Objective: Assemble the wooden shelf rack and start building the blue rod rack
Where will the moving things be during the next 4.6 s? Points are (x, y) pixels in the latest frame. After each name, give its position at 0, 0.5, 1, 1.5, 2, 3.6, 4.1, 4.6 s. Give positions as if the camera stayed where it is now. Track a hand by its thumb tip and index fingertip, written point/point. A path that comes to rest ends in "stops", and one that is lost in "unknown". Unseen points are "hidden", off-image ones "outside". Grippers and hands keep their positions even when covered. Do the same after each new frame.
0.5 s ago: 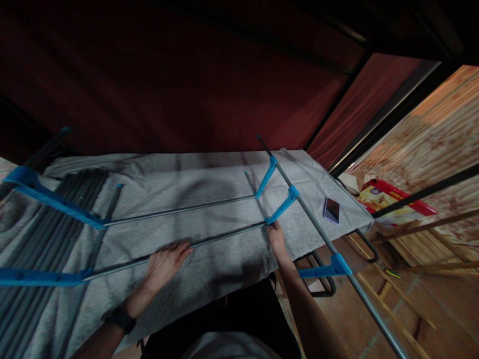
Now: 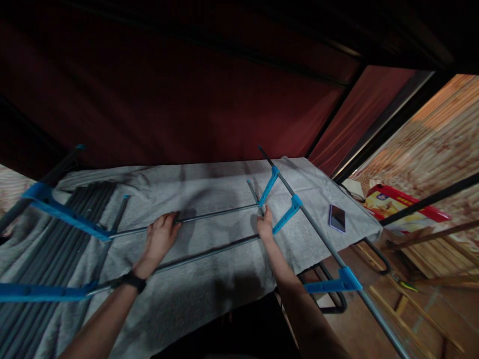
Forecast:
metal rod rack frame with blue brackets: (196, 256) (196, 259) (191, 258) (192, 261) (198, 259) (207, 259) stops
left hand: (178, 225)/(176, 216) (181, 225)/(182, 223) (183, 224)/(184, 222) (111, 303)/(113, 304) (88, 296)/(83, 299) unknown
right hand: (259, 219)/(265, 207) (260, 216)/(263, 204) (260, 215)/(264, 205) (252, 245)/(248, 237) (251, 247)/(243, 243) (280, 236)/(277, 229) stops

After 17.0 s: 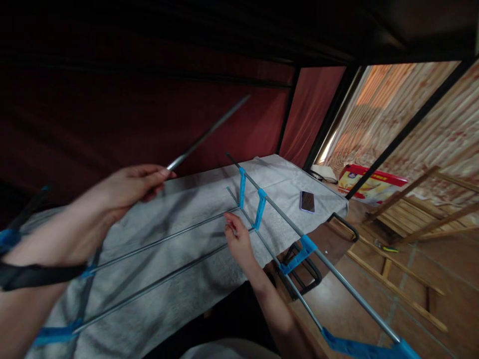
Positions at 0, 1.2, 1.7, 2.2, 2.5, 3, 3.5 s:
metal rod rack frame with blue brackets: (187, 267) (187, 267) (187, 267) (187, 267) (187, 267) (187, 267) (192, 257)
gray metal rod: (168, 170) (185, 254) (181, 254) (175, 252) (174, 249) stops
left hand: (172, 177)/(173, 180) (165, 274)/(165, 269) (165, 273)/(166, 266) (162, 268)/(161, 259) (162, 264)/(162, 257) (161, 261)/(161, 253) (159, 258)/(161, 252)
right hand: (227, 229)/(223, 216) (242, 203)/(242, 204) (246, 208)/(245, 208) (245, 206)/(245, 206) (251, 212)/(252, 212) (265, 212)/(268, 207) (260, 208)/(260, 198)

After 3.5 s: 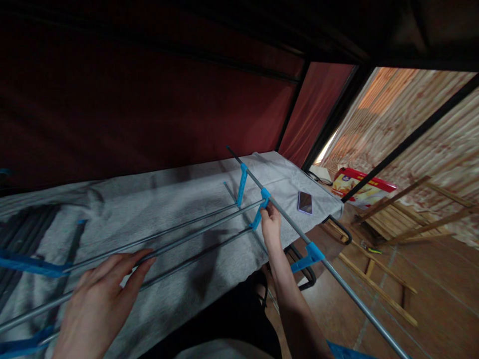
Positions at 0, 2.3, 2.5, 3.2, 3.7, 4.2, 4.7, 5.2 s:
metal rod rack frame with blue brackets: (186, 262) (128, 306) (128, 306) (146, 295) (146, 293) (143, 293) (137, 293) (138, 292)
gray metal rod: (166, 248) (167, 255) (168, 254) (178, 244) (174, 244) (176, 239) stops
left hand: (147, 264)/(150, 256) (160, 262)/(168, 257) (160, 262)/(167, 258) outside outside outside outside outside
right hand: (262, 209)/(262, 198) (255, 226)/(264, 211) (212, 258)/(207, 243) (183, 249)/(160, 251) (182, 246)/(161, 246) stops

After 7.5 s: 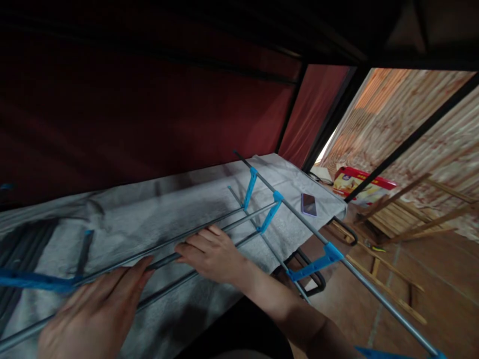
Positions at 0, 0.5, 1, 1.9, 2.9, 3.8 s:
gray metal rod: (166, 260) hidden hidden (150, 224) (150, 211) (176, 206)
right hand: (178, 265)/(174, 252) (271, 197)/(271, 189) (265, 182)/(266, 176) (254, 180)/(249, 179) (252, 180)/(250, 175) (200, 201)/(195, 196)

